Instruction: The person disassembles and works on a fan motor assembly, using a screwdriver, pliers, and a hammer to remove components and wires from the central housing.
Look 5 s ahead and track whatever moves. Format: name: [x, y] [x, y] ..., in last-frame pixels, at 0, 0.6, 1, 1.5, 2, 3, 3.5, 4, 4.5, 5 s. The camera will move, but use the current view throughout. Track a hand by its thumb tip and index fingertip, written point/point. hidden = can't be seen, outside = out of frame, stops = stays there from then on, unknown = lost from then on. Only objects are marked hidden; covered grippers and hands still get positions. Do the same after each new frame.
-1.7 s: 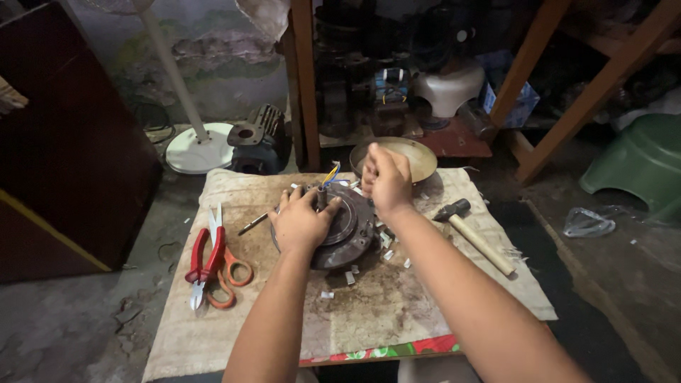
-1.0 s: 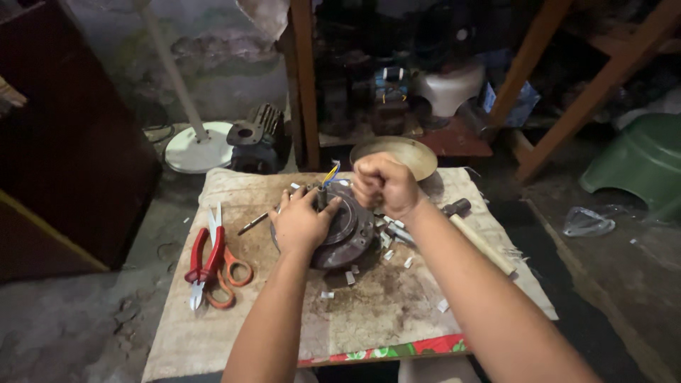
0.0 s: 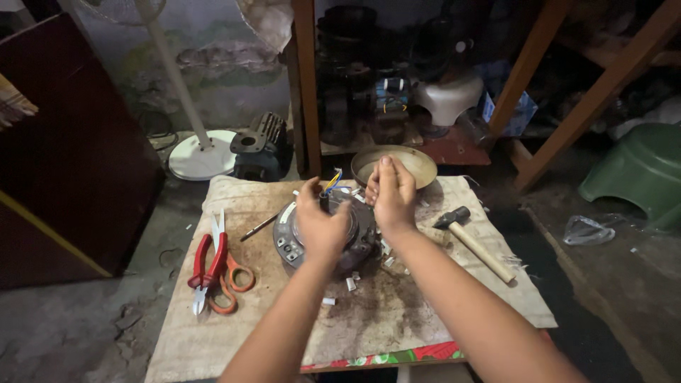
green-handled screwdriver: hidden hidden hidden hidden hidden [414, 185] [406, 187] [313, 283] hidden hidden
left hand: [343, 203]/[324, 189] [342, 191]/[322, 186] [347, 197]/[332, 193] [342, 218]/[325, 187] [336, 217]/[304, 198] [347, 217]/[318, 199] [342, 219]/[313, 201] stops
right hand: [385, 157]/[378, 175] [387, 152]/[379, 173] [378, 155]/[375, 178] [355, 176]/[357, 191] [333, 275]/[314, 268] [408, 157]/[397, 180] [399, 161]/[390, 184] [287, 277]/[298, 275] [406, 152]/[392, 182] [395, 153]/[377, 179]

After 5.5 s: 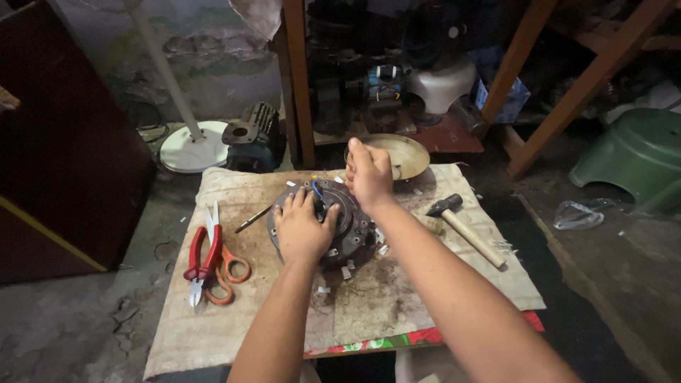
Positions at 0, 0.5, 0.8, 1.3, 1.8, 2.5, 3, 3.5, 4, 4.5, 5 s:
green-handled screwdriver: hidden hidden hidden hidden hidden hidden hidden [358, 193] [371, 188] [377, 183] [377, 183]
left hand: [337, 206]/[310, 190] [337, 207]/[310, 190] [334, 205]/[308, 189] [323, 207]/[313, 195] [319, 204]/[311, 189] [320, 202]/[312, 186] [319, 203]/[311, 188] [320, 206]/[313, 189] [319, 205]/[310, 189] [329, 211]/[293, 184] [335, 224]/[289, 184]
right hand: [355, 140]/[359, 166] [348, 139]/[348, 162] [389, 147]/[377, 158] [361, 172]/[364, 192] [388, 166]/[389, 184] [384, 171]/[387, 189] [367, 154]/[371, 171] [338, 176]/[368, 173] [380, 184]/[373, 172] [346, 199]/[348, 170] [292, 196]/[306, 187]

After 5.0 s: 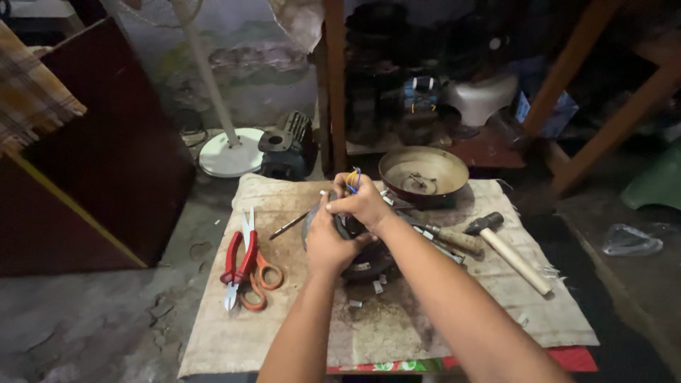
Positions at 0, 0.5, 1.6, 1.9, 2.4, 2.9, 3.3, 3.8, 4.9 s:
round dark fan motor with wires: [353, 236] [364, 235] [387, 224] [379, 243] [374, 212] [350, 240] [351, 239] [356, 246] [352, 248]
left hand: [371, 238]/[326, 195] [349, 229]/[333, 193] [422, 311]/[414, 312] [367, 185]/[364, 189] [384, 287]/[368, 268] [368, 245]/[338, 197] [371, 224]/[338, 196] [359, 247]/[343, 206] [349, 235]/[345, 219]
right hand: [329, 206]/[343, 198] [326, 188]/[348, 196] [365, 164]/[394, 171] [355, 186]/[384, 189] [350, 161]/[368, 172] [324, 203]/[336, 198] [365, 219]/[357, 205] [371, 255]/[362, 205] [363, 255]/[360, 218]

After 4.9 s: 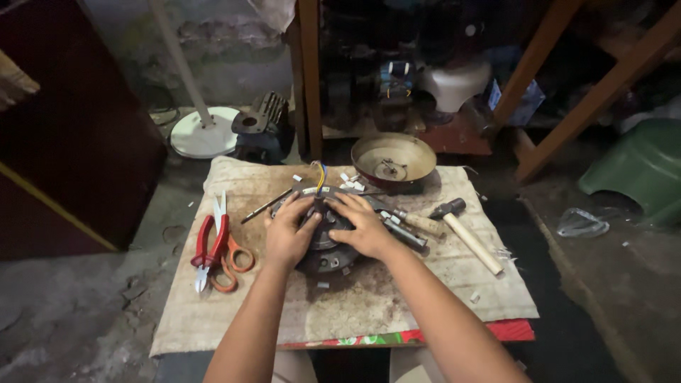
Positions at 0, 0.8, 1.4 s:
right hand: [333, 238]/[330, 202] [332, 238]/[330, 205] [468, 249]/[476, 235]

